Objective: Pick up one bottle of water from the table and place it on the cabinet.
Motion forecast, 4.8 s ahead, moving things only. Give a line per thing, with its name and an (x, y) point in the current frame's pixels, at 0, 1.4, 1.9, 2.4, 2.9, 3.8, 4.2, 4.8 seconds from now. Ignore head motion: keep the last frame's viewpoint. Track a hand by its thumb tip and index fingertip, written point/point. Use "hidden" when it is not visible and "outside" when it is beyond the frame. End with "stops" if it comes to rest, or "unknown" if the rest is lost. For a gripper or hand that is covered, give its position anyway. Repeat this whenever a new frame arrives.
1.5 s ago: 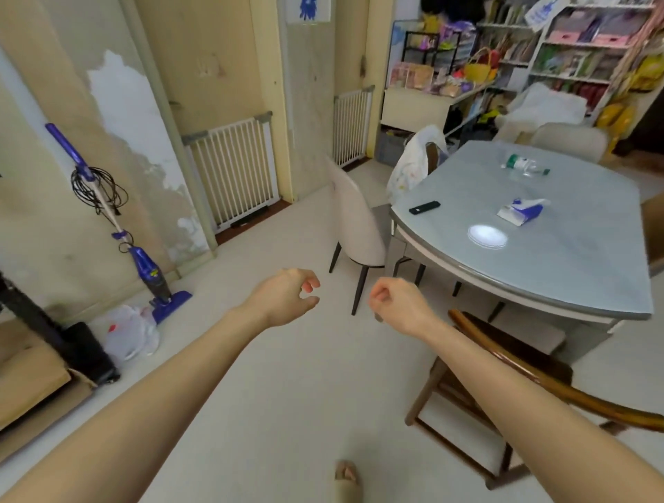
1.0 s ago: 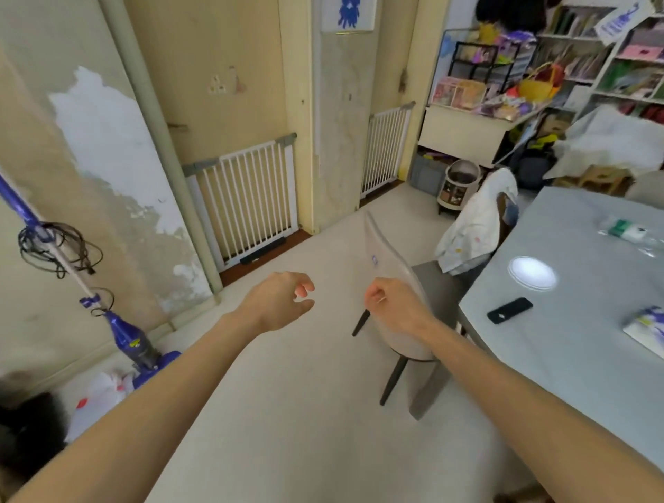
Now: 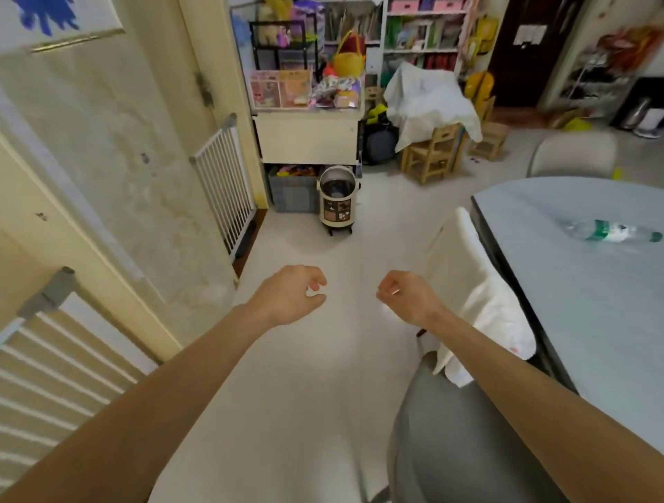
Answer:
clear water bottle with green cap: (614, 231) (614, 231) (615, 232) (603, 200) (553, 236) outside outside hidden
left hand: (326, 294)/(326, 281) (531, 185)/(535, 187) (573, 201)/(581, 206) (650, 181)/(642, 198) (602, 223)/(605, 236) outside unknown
right hand: (380, 291)/(380, 292) (572, 204)/(587, 213) (593, 221)/(612, 235) (579, 194)/(599, 200) (526, 220)/(548, 230) outside outside unknown

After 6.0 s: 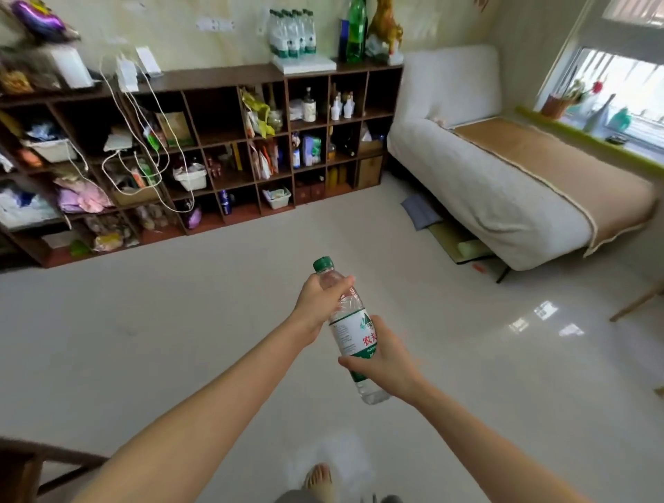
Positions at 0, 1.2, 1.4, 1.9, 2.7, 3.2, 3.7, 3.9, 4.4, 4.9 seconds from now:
clear water bottle with green cap: (352, 330) (321, 77) (324, 63) (325, 38) (312, 32) (313, 37) (305, 45) (304, 44) stops
left hand: (353, 276)/(346, 277) (321, 55)/(315, 61) (325, 43)/(321, 47) (325, 21)/(323, 21) (317, 20)/(310, 15) (319, 28)/(310, 19) (309, 29)/(304, 11) (308, 29)/(304, 12) (308, 30)/(303, 12) (308, 16)/(304, 9)
right hand: (338, 358)/(355, 329) (316, 85)/(321, 76) (320, 72)/(325, 63) (322, 48)/(325, 38) (310, 46)/(312, 38) (311, 49)/(312, 40) (311, 54)/(312, 52) (308, 53)/(310, 51) (307, 53)/(310, 50) (310, 43)/(311, 43)

